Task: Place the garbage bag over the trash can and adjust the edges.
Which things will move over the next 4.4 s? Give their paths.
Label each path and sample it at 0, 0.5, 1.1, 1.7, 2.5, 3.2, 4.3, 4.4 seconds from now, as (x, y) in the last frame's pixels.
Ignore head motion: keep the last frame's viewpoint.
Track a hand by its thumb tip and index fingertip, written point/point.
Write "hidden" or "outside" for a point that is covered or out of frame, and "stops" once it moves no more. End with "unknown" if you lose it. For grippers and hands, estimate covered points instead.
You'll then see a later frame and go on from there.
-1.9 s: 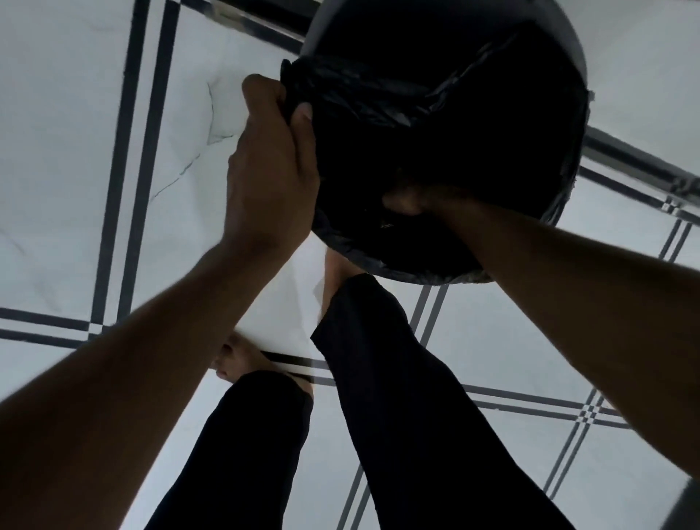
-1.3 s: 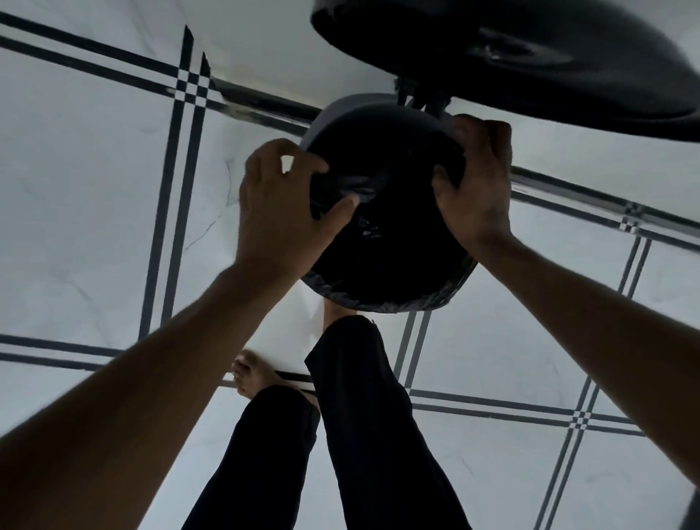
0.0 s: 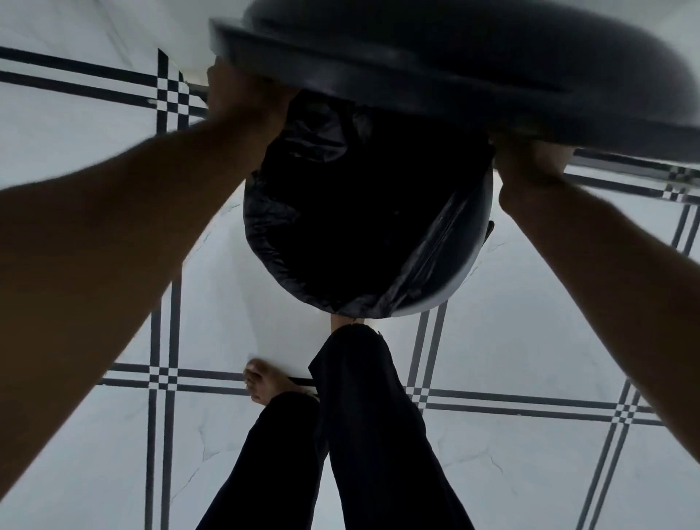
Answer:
black garbage bag: (360, 192) (358, 184) (372, 187) (377, 189) (376, 198) (378, 197) (382, 202) (383, 202)

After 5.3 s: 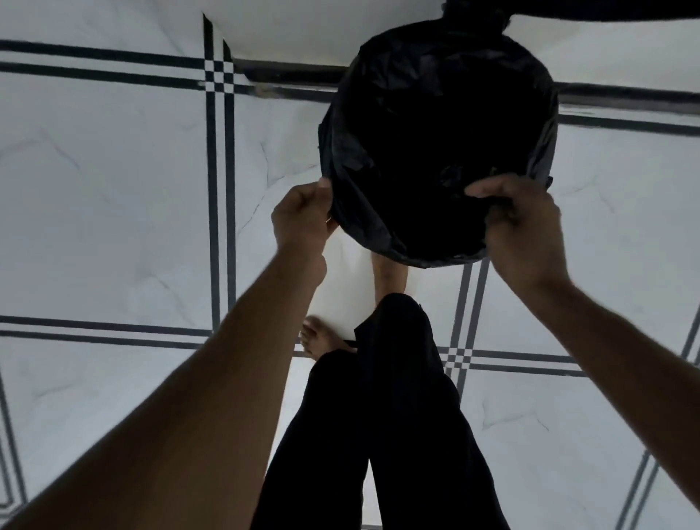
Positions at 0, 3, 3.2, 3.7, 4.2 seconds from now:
black garbage bag: (440, 142) (431, 138) (436, 137) (434, 141) (430, 154)
left hand: (327, 186)/(333, 191) (325, 142)/(336, 172) (326, 147)/(345, 187) (322, 148)/(345, 184) (295, 143)/(301, 170)
right hand: (503, 217)/(469, 189) (398, 192)/(397, 176) (407, 207)/(411, 173) (401, 199)/(403, 183) (416, 124)/(400, 120)

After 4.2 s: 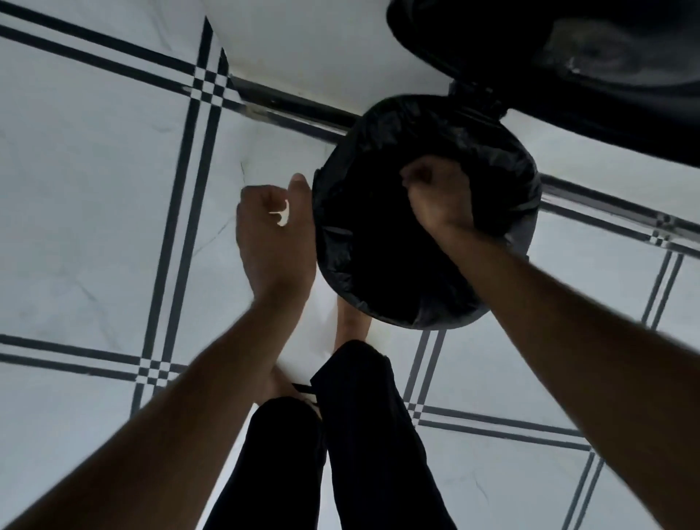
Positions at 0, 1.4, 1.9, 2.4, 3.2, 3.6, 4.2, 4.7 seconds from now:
black garbage bag: (421, 213) hidden (411, 199) (411, 203) (408, 204) (465, 232) (465, 232) hidden
dark round trash can lid: (563, 66) (563, 66) (563, 66) (563, 66) (563, 66) (563, 66) (521, 172) (417, 215)

